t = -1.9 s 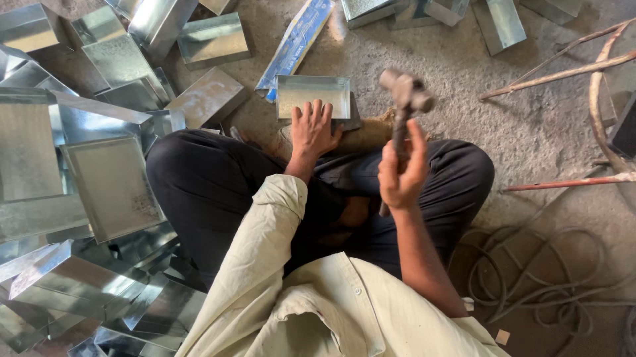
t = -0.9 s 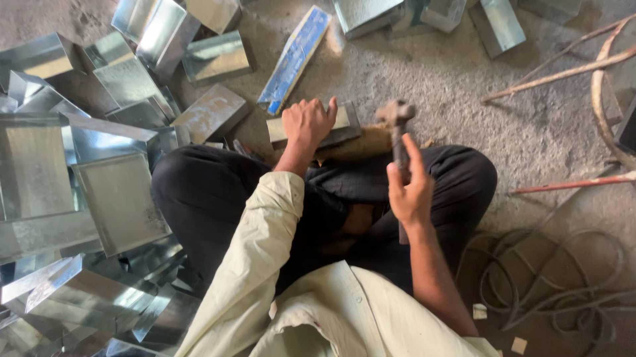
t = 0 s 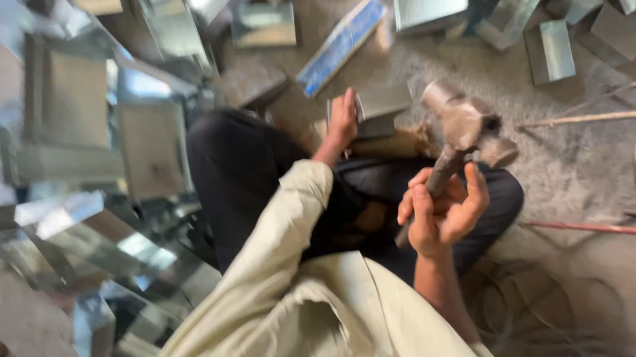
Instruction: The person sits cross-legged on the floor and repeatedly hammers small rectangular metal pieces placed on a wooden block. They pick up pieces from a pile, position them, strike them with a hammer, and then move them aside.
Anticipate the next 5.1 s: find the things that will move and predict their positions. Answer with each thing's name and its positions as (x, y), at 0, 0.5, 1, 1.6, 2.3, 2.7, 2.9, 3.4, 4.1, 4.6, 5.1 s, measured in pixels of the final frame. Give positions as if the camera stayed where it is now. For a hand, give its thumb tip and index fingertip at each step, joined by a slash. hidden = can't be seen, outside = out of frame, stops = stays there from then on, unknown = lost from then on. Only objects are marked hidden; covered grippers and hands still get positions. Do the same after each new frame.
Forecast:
ball-peen hammer: (452, 157) (393, 155) (444, 157) (450, 142) (397, 143) (424, 143) (469, 139) (429, 132) (391, 116) (403, 109) (469, 137)
small rectangular sheet-metal box: (366, 107) (371, 113) (334, 106) (351, 133) (354, 137) (350, 127) (352, 120) (353, 121) (377, 115) (379, 108) (348, 125)
left hand: (348, 94)/(353, 113) (352, 98)/(356, 110) (366, 115)/(367, 94) (346, 121)/(367, 107) (352, 121)/(368, 111) (362, 115)/(375, 106) (365, 124)/(374, 102) (367, 113)/(369, 110) (363, 120)/(365, 98) (365, 115)/(363, 88) (363, 109)/(366, 97)
right hand: (420, 192)/(467, 167) (386, 185)/(404, 155) (430, 179)/(451, 157) (429, 169)/(458, 149) (396, 159)/(402, 136) (416, 159)/(437, 134) (449, 166)/(483, 141) (420, 154)/(438, 125) (394, 135)/(408, 100) (396, 141)/(414, 104) (451, 164)/(486, 133)

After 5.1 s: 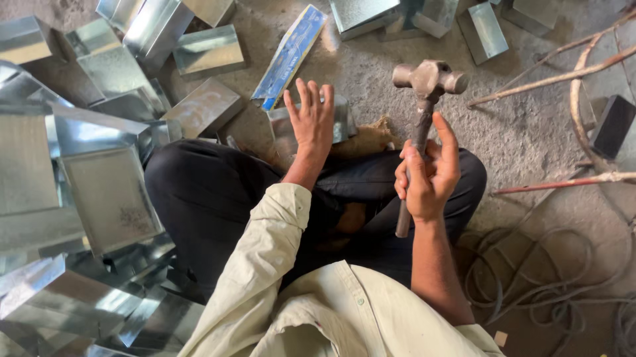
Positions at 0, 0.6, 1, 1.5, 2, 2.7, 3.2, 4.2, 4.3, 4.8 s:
ball-peen hammer: (422, 119) (361, 132) (367, 125) (367, 131) (418, 133) (376, 137) (379, 135) (393, 137) (397, 140) (390, 135)
small rectangular sheet-metal box: (309, 125) (305, 104) (306, 103) (311, 104) (306, 119) (307, 120) (308, 118) (307, 119) (309, 119) (337, 104)
left hand: (320, 107)/(321, 94) (335, 126)/(324, 118) (333, 123)/(324, 117) (336, 127)/(326, 123) (330, 100)/(315, 118) (332, 98)/(316, 117) (333, 96)/(317, 116) (333, 95)/(319, 112) (334, 95)/(318, 113) (309, 94)/(319, 113)
right hand: (411, 148)/(438, 112) (360, 144)/(368, 124) (366, 142)/(371, 120) (367, 148)/(374, 124) (406, 166)/(431, 136) (371, 155)/(382, 127) (375, 152)/(383, 129) (390, 155)/(400, 132) (391, 158)/(403, 134) (382, 175)/(411, 141)

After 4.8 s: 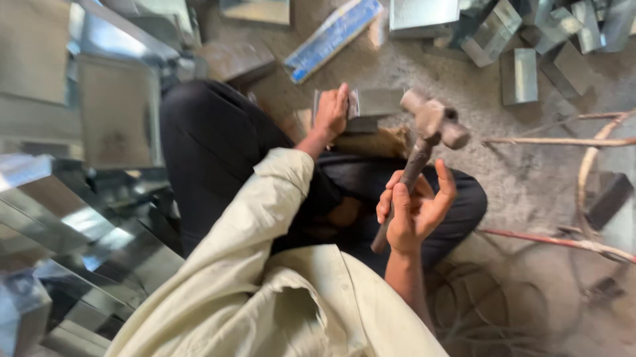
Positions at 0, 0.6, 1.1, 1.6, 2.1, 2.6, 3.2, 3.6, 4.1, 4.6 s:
ball-peen hammer: (421, 151) (400, 144) (402, 148) (396, 156) (385, 152) (385, 153) (392, 153) (389, 150) (387, 149) (379, 145)
small rectangular sheet-metal box: (366, 105) (364, 105) (351, 105) (338, 111) (339, 125) (336, 73) hidden hidden hidden hidden
small rectangular sheet-metal box: outside outside outside outside outside outside outside outside (326, 92) (330, 127)
left hand: (344, 86)/(345, 108) (346, 87)/(346, 106) (362, 91)/(356, 97) (367, 93)/(345, 104) (343, 105)/(337, 81) (314, 73)/(302, 52) outside outside (339, 116)/(339, 117) (339, 111)/(352, 96)
right hand: (400, 187)/(440, 163) (390, 173)/(411, 146) (396, 169)/(413, 144) (385, 168)/(404, 149) (377, 159)/(391, 145) (376, 159)/(391, 145) (383, 160)/(398, 146) (377, 157)/(391, 144) (378, 156)/(390, 139) (363, 161)/(388, 138)

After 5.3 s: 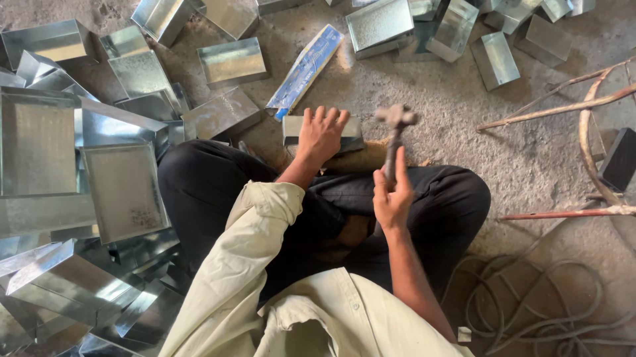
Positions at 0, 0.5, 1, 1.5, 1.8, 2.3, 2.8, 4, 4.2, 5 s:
ball-peen hammer: (393, 147) (388, 126) (398, 126) (352, 123) (379, 125) (387, 136) (380, 144) (377, 150) (389, 147) (450, 158)
small rectangular sheet-metal box: (322, 133) (318, 131) (351, 123) (355, 124) (356, 122) (327, 133) (321, 134) (317, 112) (315, 120) (316, 132)
left hand: (335, 127)/(344, 113) (333, 122)/(335, 116) (334, 135)/(331, 114) (334, 134)/(331, 114) (339, 129)/(337, 113) (342, 123)/(343, 118) (340, 126)/(342, 120) (346, 128)/(334, 115) (345, 147)/(334, 135) (343, 110)/(329, 126)
right hand: (377, 172)/(401, 147) (377, 154)/(395, 126) (377, 170)/(408, 141) (352, 157)/(359, 128) (375, 166)/(389, 132) (380, 160)/(392, 135) (375, 169)/(384, 145) (371, 166)/(385, 145) (379, 176)/(394, 155) (419, 191)/(455, 168)

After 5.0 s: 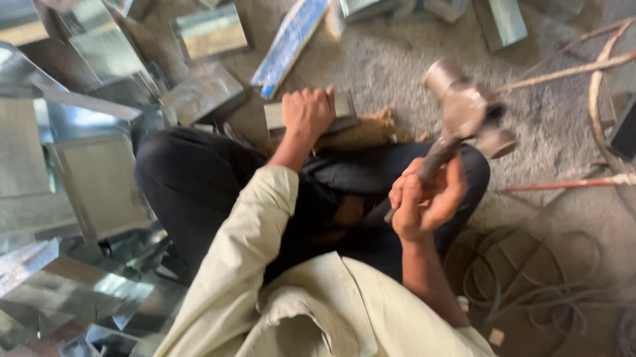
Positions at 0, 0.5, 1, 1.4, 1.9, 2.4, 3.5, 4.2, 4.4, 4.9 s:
ball-peen hammer: (447, 144) (390, 154) (414, 156) (367, 142) (405, 147) (387, 144) (386, 127) (370, 159) (379, 154) (381, 136)
small rectangular sheet-metal box: (307, 112) (309, 119) (337, 105) (335, 109) (302, 119) (304, 120) (304, 119) (289, 97) (308, 113) (308, 133)
left hand: (333, 90)/(319, 108) (333, 92)/(319, 111) (312, 103)/(318, 121) (314, 100)/(322, 118) (323, 94)/(311, 113) (326, 97)/(313, 115) (329, 98)/(315, 115) (318, 106)/(311, 95) (324, 113)/(334, 90) (310, 114)/(325, 102)
right hand: (414, 181)/(453, 154) (379, 184)/(397, 155) (387, 193)/(423, 170) (363, 177)/(375, 148) (395, 176)/(417, 144) (375, 169)/(394, 147) (380, 158)/(391, 130) (367, 177)/(374, 153) (373, 172)/(382, 150) (375, 165)/(388, 143)

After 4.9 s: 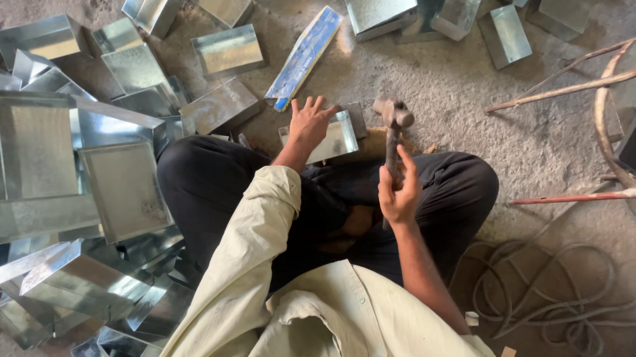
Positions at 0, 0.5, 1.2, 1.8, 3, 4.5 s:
ball-peen hammer: (392, 142) (401, 128) (397, 127) (353, 114) (435, 136) (386, 156)
small rectangular sheet-metal box: (320, 139) (322, 122) (324, 114) (348, 109) (320, 113) (342, 112)
left hand: (322, 120)/(337, 108) (339, 113)/(348, 98) (336, 109)/(336, 95) (338, 115)/(333, 96) (350, 152)/(338, 126) (321, 98)/(326, 116)
right hand: (385, 171)/(399, 149) (393, 159)/(412, 132) (388, 154)/(403, 124) (359, 145)/(362, 111) (412, 177)/(443, 156) (379, 197)/(397, 168)

